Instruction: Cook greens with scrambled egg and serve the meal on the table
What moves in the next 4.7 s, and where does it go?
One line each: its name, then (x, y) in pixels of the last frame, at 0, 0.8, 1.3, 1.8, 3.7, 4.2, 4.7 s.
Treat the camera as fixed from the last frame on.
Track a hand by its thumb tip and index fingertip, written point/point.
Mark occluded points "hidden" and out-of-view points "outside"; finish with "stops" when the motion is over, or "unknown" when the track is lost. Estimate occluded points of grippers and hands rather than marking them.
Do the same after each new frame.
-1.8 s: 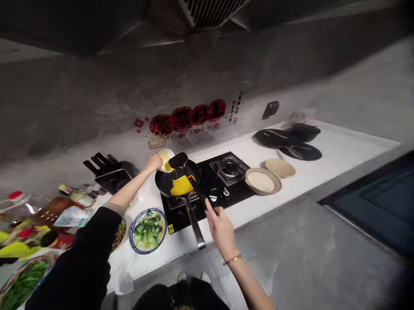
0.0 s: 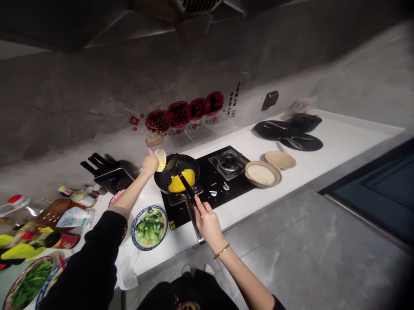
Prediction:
black spatula: (182, 178) (199, 183) (198, 187) (165, 189) hidden hidden hidden
small white bowl: (160, 160) (154, 161) (150, 162) (124, 198) outside outside outside
right hand: (195, 208)/(193, 194) (213, 202)/(213, 195) (214, 202)/(210, 206) (181, 223)/(177, 217) unknown

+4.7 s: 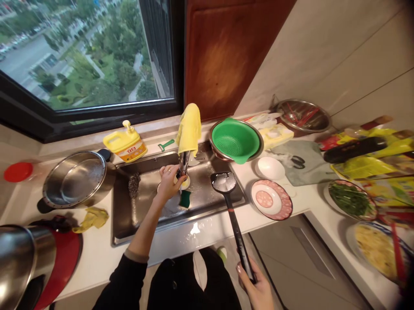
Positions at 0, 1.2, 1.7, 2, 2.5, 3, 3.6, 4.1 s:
black spatula: (232, 215) (240, 217) (242, 214) (246, 215) (267, 230) outside hidden hidden
left hand: (183, 175)/(182, 168) (186, 175)/(186, 171) (184, 175)/(182, 174) (185, 170)/(181, 163) (208, 145)/(206, 144) (318, 265)/(310, 246) unknown
right hand: (237, 263)/(238, 253) (248, 270)/(246, 259) (251, 271)/(248, 259) (253, 271)/(249, 257) (271, 290)/(267, 275) outside unknown

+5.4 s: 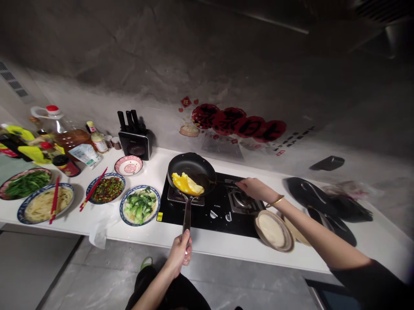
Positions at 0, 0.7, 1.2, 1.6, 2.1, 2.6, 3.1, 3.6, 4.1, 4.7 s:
black spatula: (223, 182) (213, 180) (197, 179) (210, 188) (203, 176) (208, 181) (203, 180) (194, 177) (221, 183) (195, 176)
yellow scrambled egg: (188, 183) (181, 182) (181, 182) (184, 180) (183, 175) (184, 176) (181, 177) (180, 173) (188, 180) (183, 170)
right hand: (237, 183)/(242, 193) (229, 183)/(228, 186) (212, 190)/(210, 185) (228, 192)/(225, 189) (214, 184)/(213, 183) (220, 186)/(219, 185) (219, 187)/(217, 184) (208, 185)/(205, 180) (238, 186)/(234, 187) (206, 183)/(203, 179)

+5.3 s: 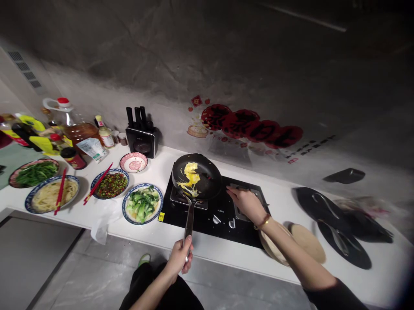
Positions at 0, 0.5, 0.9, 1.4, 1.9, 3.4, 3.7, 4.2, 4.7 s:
black spatula: (215, 184) (223, 184) (214, 181) (210, 178) (210, 179) (209, 175) (206, 186) (220, 179) (208, 171)
yellow scrambled egg: (191, 176) (195, 186) (194, 180) (198, 186) (190, 181) (190, 168) (192, 171) (195, 180) (192, 168)
right hand: (230, 191)/(227, 187) (240, 190)/(235, 189) (229, 193)/(226, 189) (223, 187)/(222, 187) (224, 189)/(221, 185) (221, 184)/(220, 181) (223, 192)/(218, 189) (239, 183)/(235, 186) (219, 179)/(217, 176)

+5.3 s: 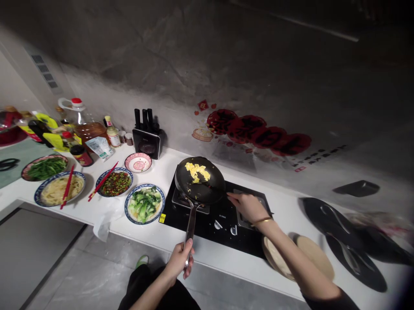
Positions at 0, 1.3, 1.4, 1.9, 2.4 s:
black spatula: (216, 189) (220, 191) (219, 191) (205, 183) (224, 188)
yellow scrambled egg: (198, 172) (198, 186) (199, 189) (198, 187) (200, 192)
right hand: (231, 197)/(226, 194) (236, 197)/(230, 195) (232, 197)/(227, 194) (220, 193)/(217, 189) (243, 194)/(238, 196)

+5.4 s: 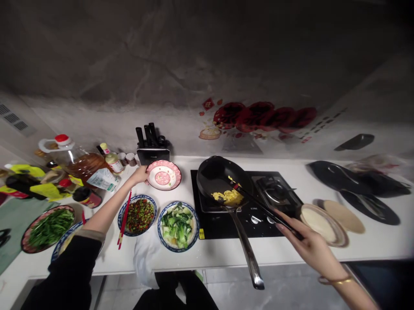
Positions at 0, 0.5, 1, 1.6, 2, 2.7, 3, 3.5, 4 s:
black spatula: (245, 193) (240, 183) (249, 190) (248, 187) (250, 188) (252, 189) (237, 186) (257, 185) (256, 184)
pink and white patterned dish: (164, 176) (209, 160) (211, 159) (214, 158) (212, 156) (208, 155) (210, 157) (198, 182) (196, 218)
left hand: (150, 174)/(151, 173) (199, 156)/(197, 156) unknown
right hand: (278, 225)/(272, 211) (258, 214)/(254, 200) (268, 218)/(262, 206) (264, 216)/(260, 204) (267, 215)/(261, 203) (272, 215)/(265, 203) (263, 215)/(257, 203) (278, 200)/(276, 193) (278, 195)/(280, 200)

